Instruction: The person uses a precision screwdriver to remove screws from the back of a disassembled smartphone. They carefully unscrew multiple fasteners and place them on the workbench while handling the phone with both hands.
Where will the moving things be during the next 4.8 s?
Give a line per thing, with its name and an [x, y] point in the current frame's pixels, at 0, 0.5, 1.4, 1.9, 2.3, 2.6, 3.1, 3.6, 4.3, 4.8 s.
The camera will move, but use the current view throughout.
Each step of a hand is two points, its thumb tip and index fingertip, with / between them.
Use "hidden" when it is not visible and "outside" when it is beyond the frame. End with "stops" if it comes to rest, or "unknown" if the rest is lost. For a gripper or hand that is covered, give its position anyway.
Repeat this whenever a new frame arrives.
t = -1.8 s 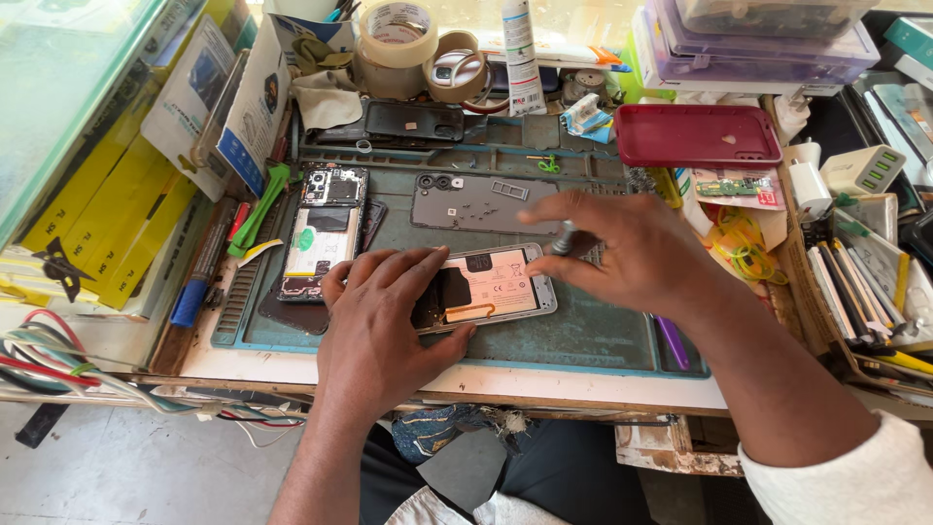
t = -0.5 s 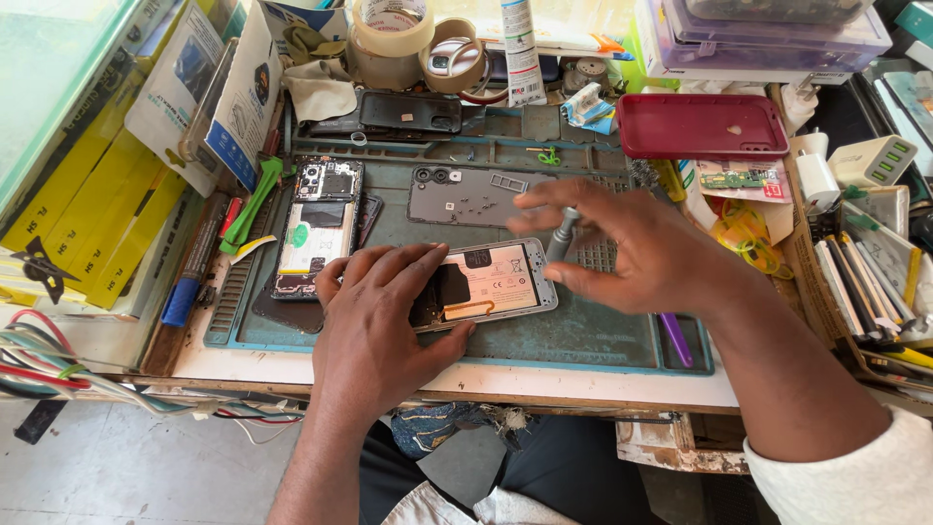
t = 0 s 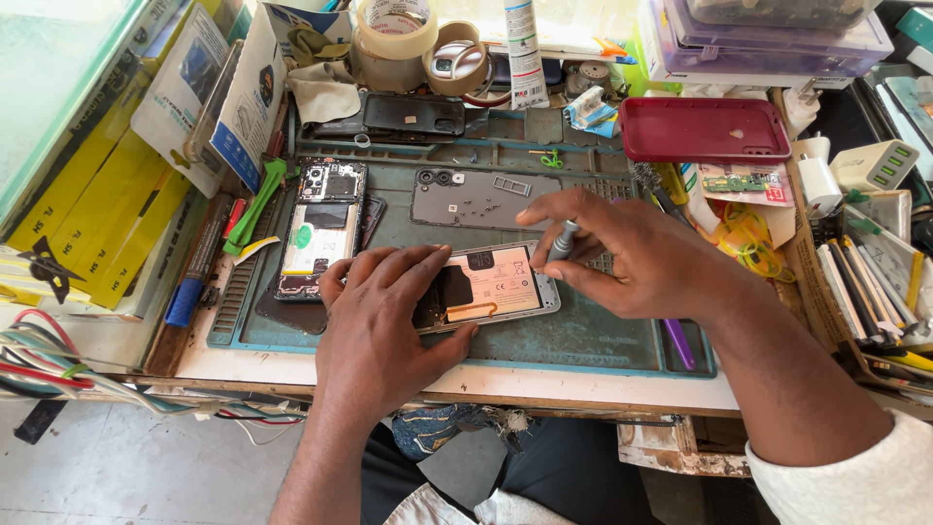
grey precision screwdriver: [561, 244] [554, 190] [548, 189] [565, 229] [565, 235] [548, 236] [516, 266] stops
left hand: [467, 333]/[441, 251] [468, 335]/[441, 252] [471, 333]/[444, 252] [478, 337]/[439, 253] [473, 336]/[437, 256] [472, 337]/[438, 259] [456, 317]/[449, 292] [450, 309]/[451, 297] [443, 303]/[448, 296] [437, 302]/[451, 297]
right hand: [554, 273]/[529, 215] [549, 206]/[554, 168] [549, 201]/[557, 181] [567, 250]/[556, 200] [566, 260]/[542, 216] [548, 255]/[546, 215] [520, 284]/[517, 256] [517, 286]/[514, 268] stops

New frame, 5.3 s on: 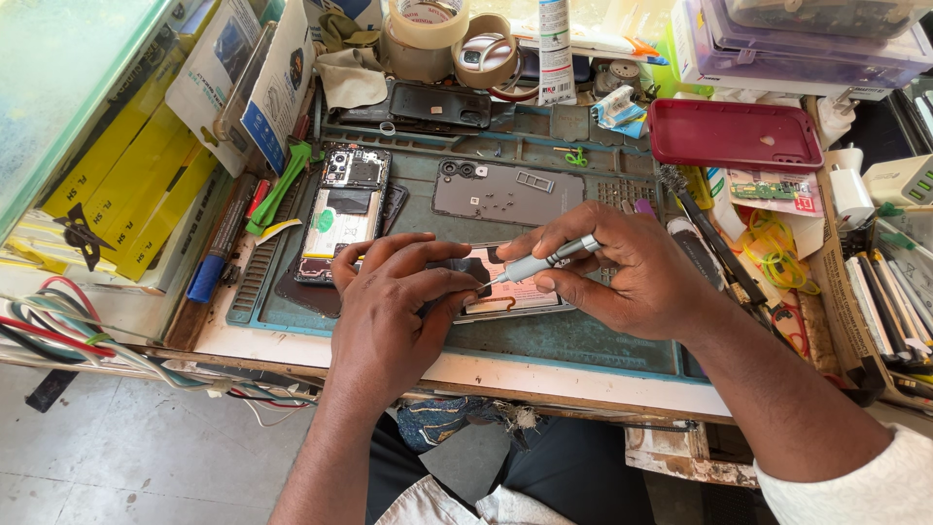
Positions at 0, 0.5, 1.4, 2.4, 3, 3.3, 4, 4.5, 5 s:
grey precision screwdriver: [542, 260] [540, 263] [546, 258] [585, 209] stops
right hand: [544, 279]/[545, 253] [540, 285]/[541, 255] [549, 279]/[547, 246] [576, 223]/[572, 164] [557, 234]/[542, 162] [563, 231]/[554, 152] [556, 236]/[552, 160] [555, 236]/[564, 165] [558, 236]/[559, 170]

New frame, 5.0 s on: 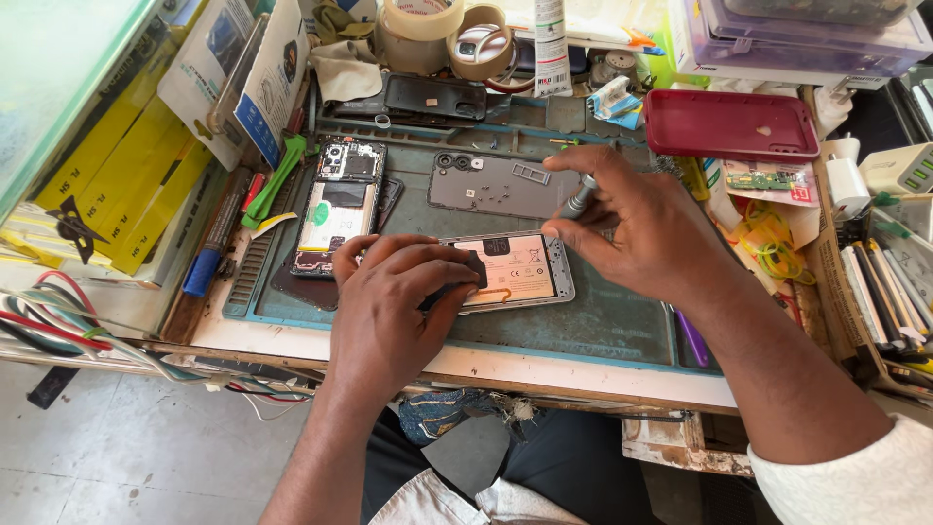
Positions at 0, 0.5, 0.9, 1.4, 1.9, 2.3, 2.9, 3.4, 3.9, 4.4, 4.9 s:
grey precision screwdriver: [577, 203] [585, 202] [584, 211] [568, 221] [563, 231] [575, 208] [584, 185] [580, 188] [572, 194] [559, 216] [557, 220]
left hand: [469, 287]/[468, 280] [511, 265]/[510, 258] [490, 263]/[504, 251] [486, 263]/[500, 260] [488, 263]/[495, 265] [486, 255]/[496, 226] [487, 264]/[481, 241] [487, 270]/[482, 241] [488, 272]/[485, 244] [505, 283]/[496, 258] [498, 280]/[500, 260]
right hand: [552, 229]/[552, 163] [560, 228]/[569, 152] [566, 241]/[594, 171] [553, 251]/[573, 184] [547, 257]/[568, 201] [556, 234]/[580, 162] [561, 215]/[572, 138] [561, 217]/[567, 144] [553, 224]/[554, 153] [539, 253]/[547, 164] [538, 256]/[544, 170]

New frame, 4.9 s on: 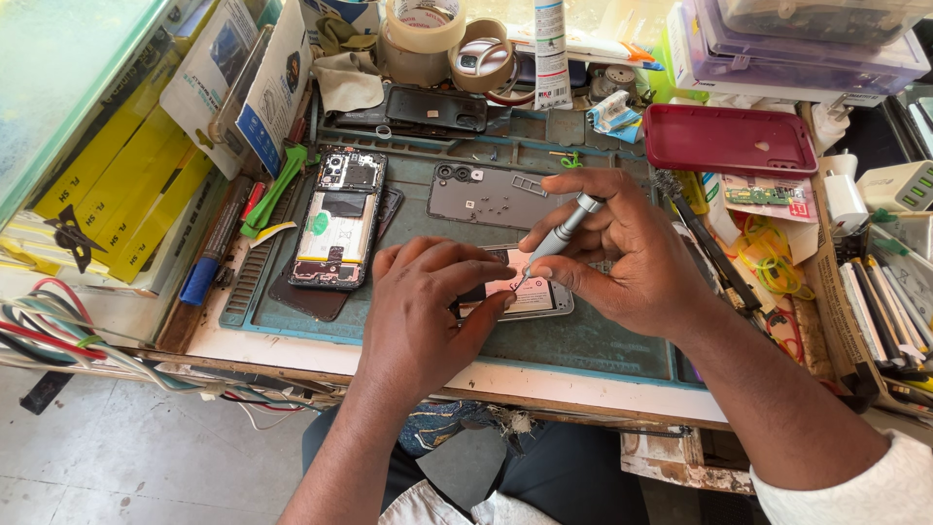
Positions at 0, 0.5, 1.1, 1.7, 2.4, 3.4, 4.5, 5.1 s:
grey precision screwdriver: [561, 235] [561, 233] [563, 236] [557, 239] [582, 204] [591, 220] [582, 211] [591, 207]
left hand: [501, 293]/[504, 273] [503, 292]/[503, 283] [493, 288]/[497, 282] [479, 279]/[492, 279] [486, 283]/[493, 253] [487, 286]/[493, 261] [489, 282]/[493, 255] [494, 282]/[496, 256]
right hand: [542, 270]/[549, 185] [543, 268]/[553, 184] [551, 261]/[572, 198] [551, 264]/[569, 208] [560, 237]/[570, 157] [553, 237]/[567, 184] [547, 237]/[551, 173] [555, 230]/[559, 165]

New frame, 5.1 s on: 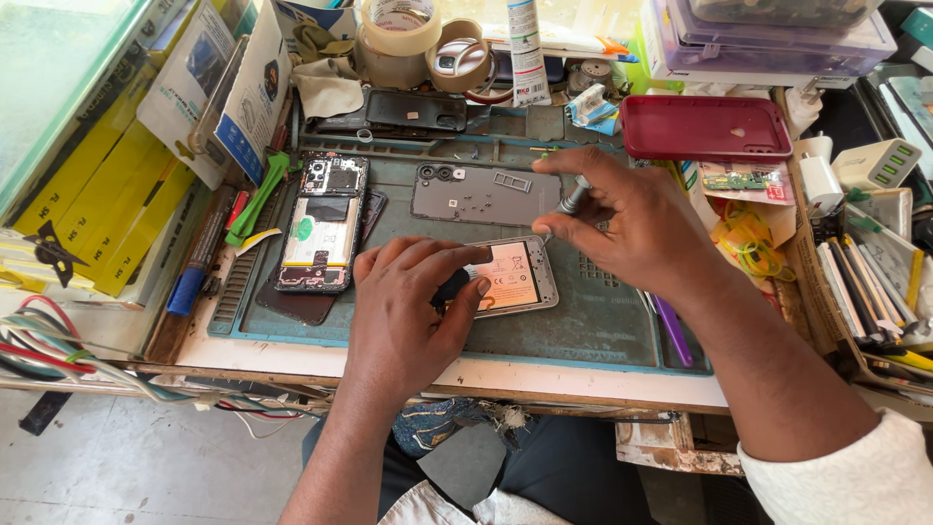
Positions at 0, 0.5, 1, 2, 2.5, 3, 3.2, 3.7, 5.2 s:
grey precision screwdriver: [573, 201] [560, 182] [535, 187] [539, 222] [537, 227] [538, 226] [540, 226] [540, 224] [550, 238]
left hand: [481, 279]/[481, 253] [481, 285]/[482, 255] [481, 283]/[482, 256] [475, 277]/[478, 264] [471, 279]/[479, 267] [472, 272]/[479, 264] [473, 274]/[478, 265] [477, 273]/[482, 262] [497, 299]/[488, 269]
right hand: [539, 226]/[539, 162] [556, 195]/[558, 151] [537, 197]/[536, 182] [545, 229]/[541, 185] [539, 239]/[530, 191] [545, 239]/[537, 191] [548, 234]/[543, 188] [550, 238]/[537, 184] [561, 253]/[549, 203]

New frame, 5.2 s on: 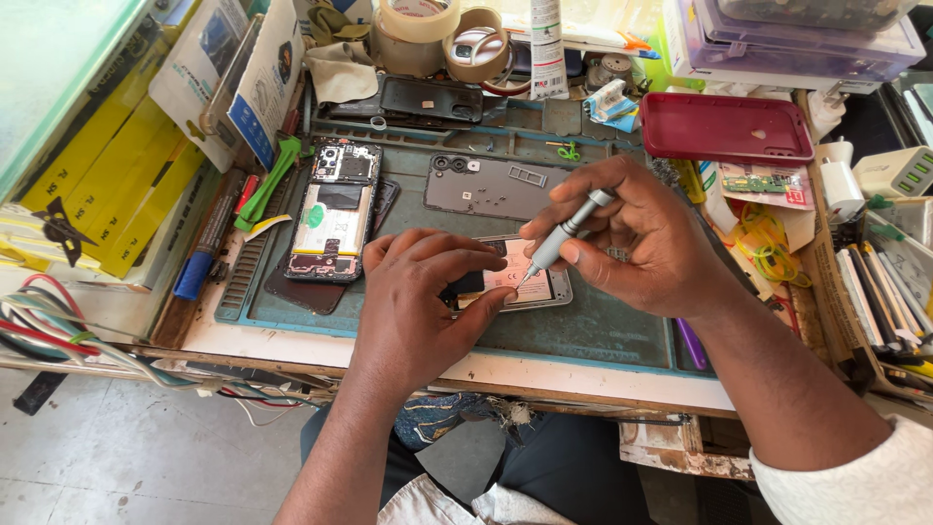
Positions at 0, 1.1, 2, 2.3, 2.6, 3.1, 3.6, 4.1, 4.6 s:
grey precision screwdriver: [563, 233] [561, 229] [590, 247] [586, 247] [586, 249] [591, 246] [566, 240] stops
left hand: [505, 294]/[497, 263] [493, 288]/[498, 277] [500, 299]/[498, 256] [503, 299]/[501, 256] [503, 299]/[500, 257] [504, 300]/[502, 257] [509, 302]/[515, 289] [506, 303]/[506, 284] [499, 291]/[498, 284]
right hand: [573, 249]/[563, 196] [569, 243]/[572, 201] [583, 262]/[564, 217] [579, 270]/[555, 223] [576, 271]/[558, 231] [576, 271]/[560, 227] [556, 261]/[552, 198] [561, 256]/[558, 198] [562, 254]/[560, 196]

